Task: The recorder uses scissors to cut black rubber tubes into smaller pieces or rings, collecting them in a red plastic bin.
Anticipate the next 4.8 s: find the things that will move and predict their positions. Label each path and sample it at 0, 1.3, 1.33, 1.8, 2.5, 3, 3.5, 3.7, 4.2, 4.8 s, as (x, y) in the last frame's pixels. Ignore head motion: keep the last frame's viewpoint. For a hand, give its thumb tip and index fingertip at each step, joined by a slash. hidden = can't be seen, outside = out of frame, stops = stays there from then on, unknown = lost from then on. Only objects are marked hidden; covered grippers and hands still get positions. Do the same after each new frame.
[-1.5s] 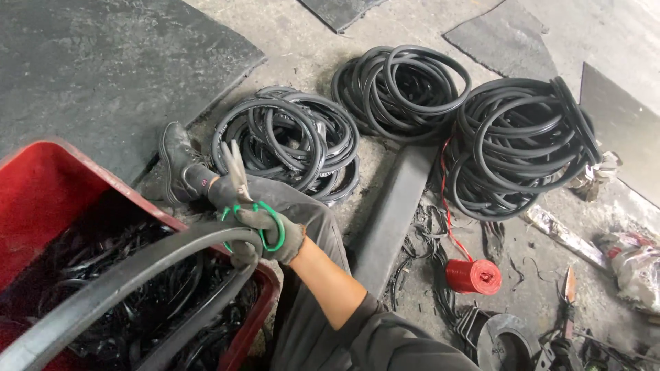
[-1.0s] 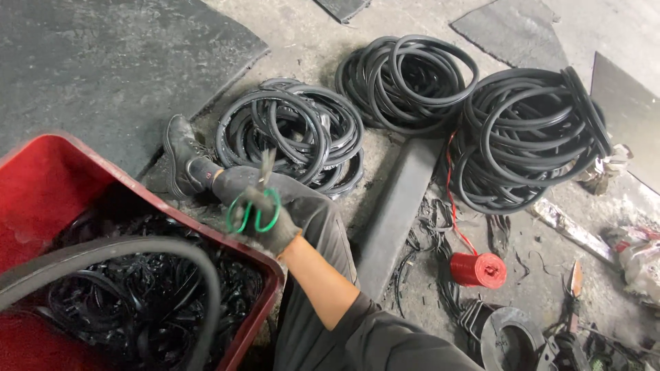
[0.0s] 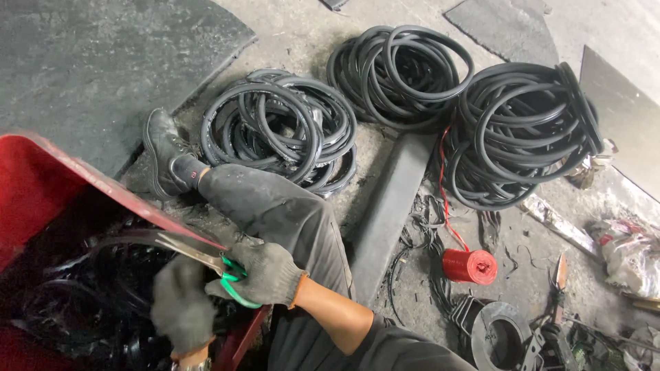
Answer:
green-handled scissors: (219, 264) (221, 247) (221, 248) (204, 281) (184, 337) (175, 334) (157, 309) (180, 315) (177, 337) (162, 318)
black rubber ring: (134, 273) (155, 265) (154, 265) (108, 326) (53, 332) (63, 317) (85, 305) (84, 314) (68, 318) (87, 296)
left hand: (199, 264)/(190, 262) (201, 256)/(209, 255) (199, 258)/(208, 256) (29, 338)/(77, 300) (14, 353)/(59, 308) (38, 337)/(75, 298) (76, 324)/(83, 295) (48, 330)/(88, 289) (22, 341)/(64, 290) (65, 311)/(89, 275)
right hand: (211, 288)/(225, 264) (223, 271)/(237, 249) (223, 271)/(239, 250) (222, 298)/(221, 277) (198, 356)/(193, 325) (186, 357)/(191, 330) (171, 328)/(172, 300) (192, 335)/(190, 307) (189, 360)/(188, 327) (172, 341)/(180, 318)

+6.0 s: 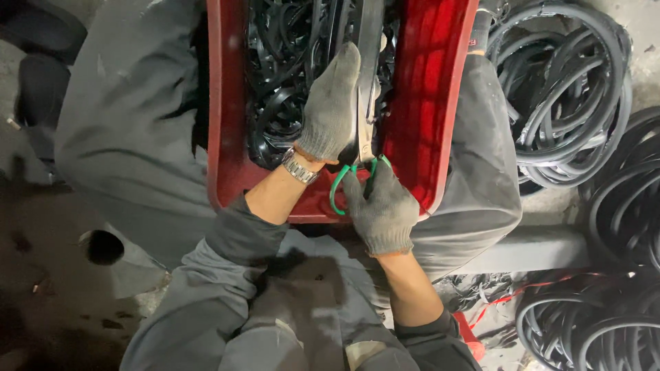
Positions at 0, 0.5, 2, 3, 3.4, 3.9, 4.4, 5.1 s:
green-handled scissors: (364, 153) (380, 138) (361, 147) (363, 123) (349, 153) (354, 121) (349, 150) (350, 133)
black rubber ring: (366, 62) (379, 50) (367, 56) (356, 56) (343, 68) (344, 64) (342, 69) (354, 55)
left hand: (350, 52)/(382, 46) (377, 75)/(363, 50) (348, 52)/(380, 72) (339, 54)/(372, 67) (325, 39)/(363, 60) (328, 46)/(363, 62) (321, 26)/(357, 30) (337, 52)/(356, 39)
right hand: (347, 173)/(370, 165) (370, 156)/(379, 160) (343, 163)/(364, 163) (348, 145)/(367, 144) (335, 171)/(356, 160) (341, 146)/(355, 146) (333, 170)/(356, 155) (332, 152)/(356, 150)

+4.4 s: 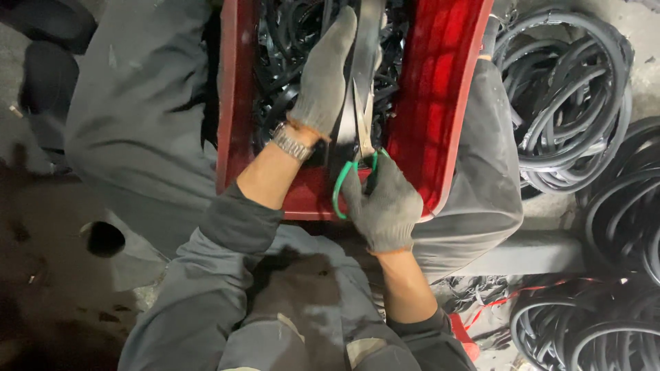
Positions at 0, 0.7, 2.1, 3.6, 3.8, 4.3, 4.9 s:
green-handled scissors: (364, 148) (364, 131) (372, 110) (393, 126) (389, 145) (368, 144) (381, 125)
black rubber ring: (362, 67) (375, 54) (369, 56) (383, 77) (385, 75) (379, 61) (386, 57)
left hand: (346, 23)/(380, 29) (360, 50)/(376, 38) (358, 42)/(385, 55) (372, 56)/(403, 63) (387, 92)/(402, 71) (361, 43)/(400, 50) (374, 63)/(401, 72)
right hand: (347, 167)/(370, 154) (345, 149)/(368, 149) (355, 134)/(367, 140) (386, 138)/(386, 144) (379, 162)/(383, 165) (349, 160)/(371, 158) (362, 145)/(379, 150)

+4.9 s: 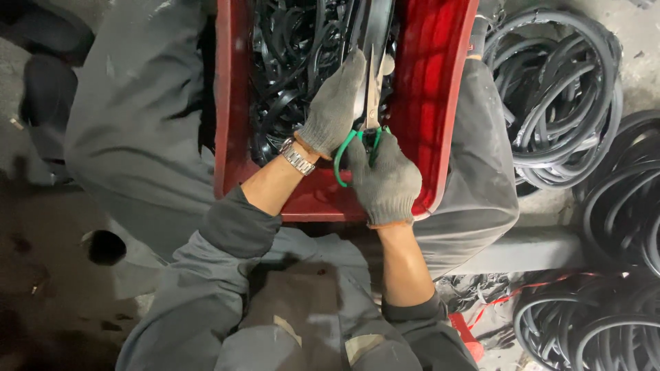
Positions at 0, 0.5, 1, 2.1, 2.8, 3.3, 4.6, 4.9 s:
green-handled scissors: (371, 121) (366, 130) (365, 137) (392, 95) (391, 155) (369, 152) (364, 156) (368, 139)
black rubber ring: (371, 52) (355, 62) (370, 53) (373, 68) (373, 74) (382, 62) (370, 69) (374, 60)
left hand: (359, 59)/(388, 66) (342, 48)/(378, 57) (359, 66)/(362, 51) (360, 84)/(367, 67) (353, 37)/(389, 51) (365, 87)/(370, 59) (355, 56)/(386, 58) (365, 72)/(381, 60)
right hand: (353, 141)/(371, 145) (353, 150)/(369, 153) (347, 157)/(369, 157) (380, 113)/(396, 129) (386, 173)/(389, 162) (350, 166)/(374, 165) (347, 173)/(370, 167) (354, 164)/(363, 157)

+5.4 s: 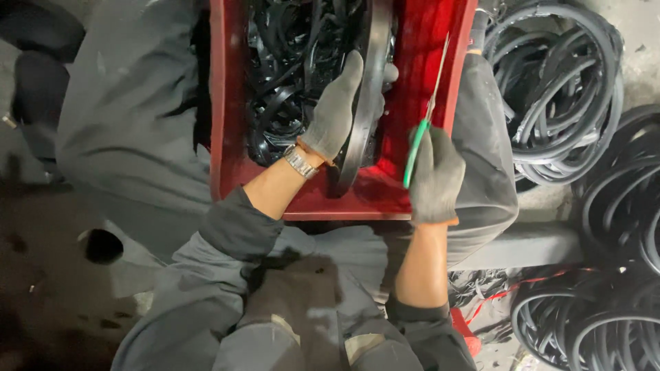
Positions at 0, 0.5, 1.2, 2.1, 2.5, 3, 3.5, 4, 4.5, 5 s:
green-handled scissors: (429, 111) (374, 163) (378, 129) (376, 157) (360, 151) (366, 116) (396, 128) (352, 150) (368, 107) (391, 131)
black rubber ring: (368, 88) (375, 76) (378, 67) (365, 78) (365, 64) (357, 61) (360, 74) (349, 64) (352, 80) (346, 90)
left hand: (357, 57)/(394, 72) (356, 58)/(370, 40) (367, 79)/(375, 66) (350, 46)/(390, 50) (348, 53)/(380, 52) (345, 49)/(378, 49) (343, 46)/(383, 68) (333, 37)/(372, 46) (339, 48)/(371, 54) (334, 20)/(370, 36)
right hand: (422, 133)/(414, 136) (356, 186)/(379, 171) (362, 145)/(377, 152) (370, 181)/(383, 164) (344, 170)/(366, 162) (352, 135)/(365, 143) (395, 149)/(393, 149) (338, 171)/(360, 164) (359, 122)/(375, 134) (391, 148)/(389, 153)

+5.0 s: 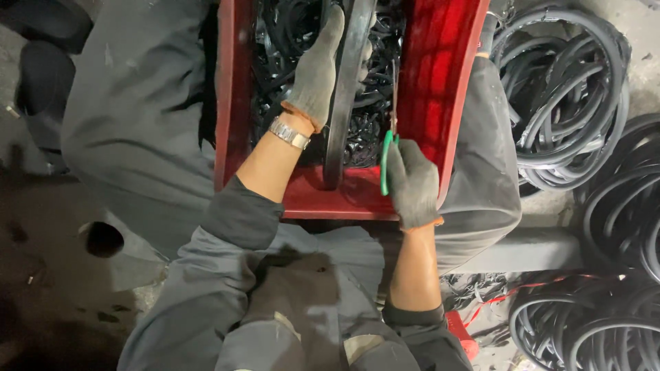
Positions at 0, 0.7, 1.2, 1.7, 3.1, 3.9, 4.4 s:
green-handled scissors: (393, 126) (361, 138) (360, 109) (395, 114) (372, 104) (366, 177) (359, 151)
black rubber ring: (348, 82) (363, 53) (353, 49) (351, 69) (353, 70) (370, 76) (367, 64)
left hand: (336, 10)/(372, 28) (344, 41)/(378, 51) (339, 34)/(372, 43) (335, 30)/(377, 50) (337, 38)/(374, 40) (345, 48)/(389, 48) (352, 55)/(381, 51)
right hand: (393, 143)/(391, 148) (341, 159)/(365, 154) (343, 129)/(367, 134) (393, 133)/(391, 140) (362, 124)/(373, 135) (357, 192)/(370, 173) (341, 172)/(366, 166)

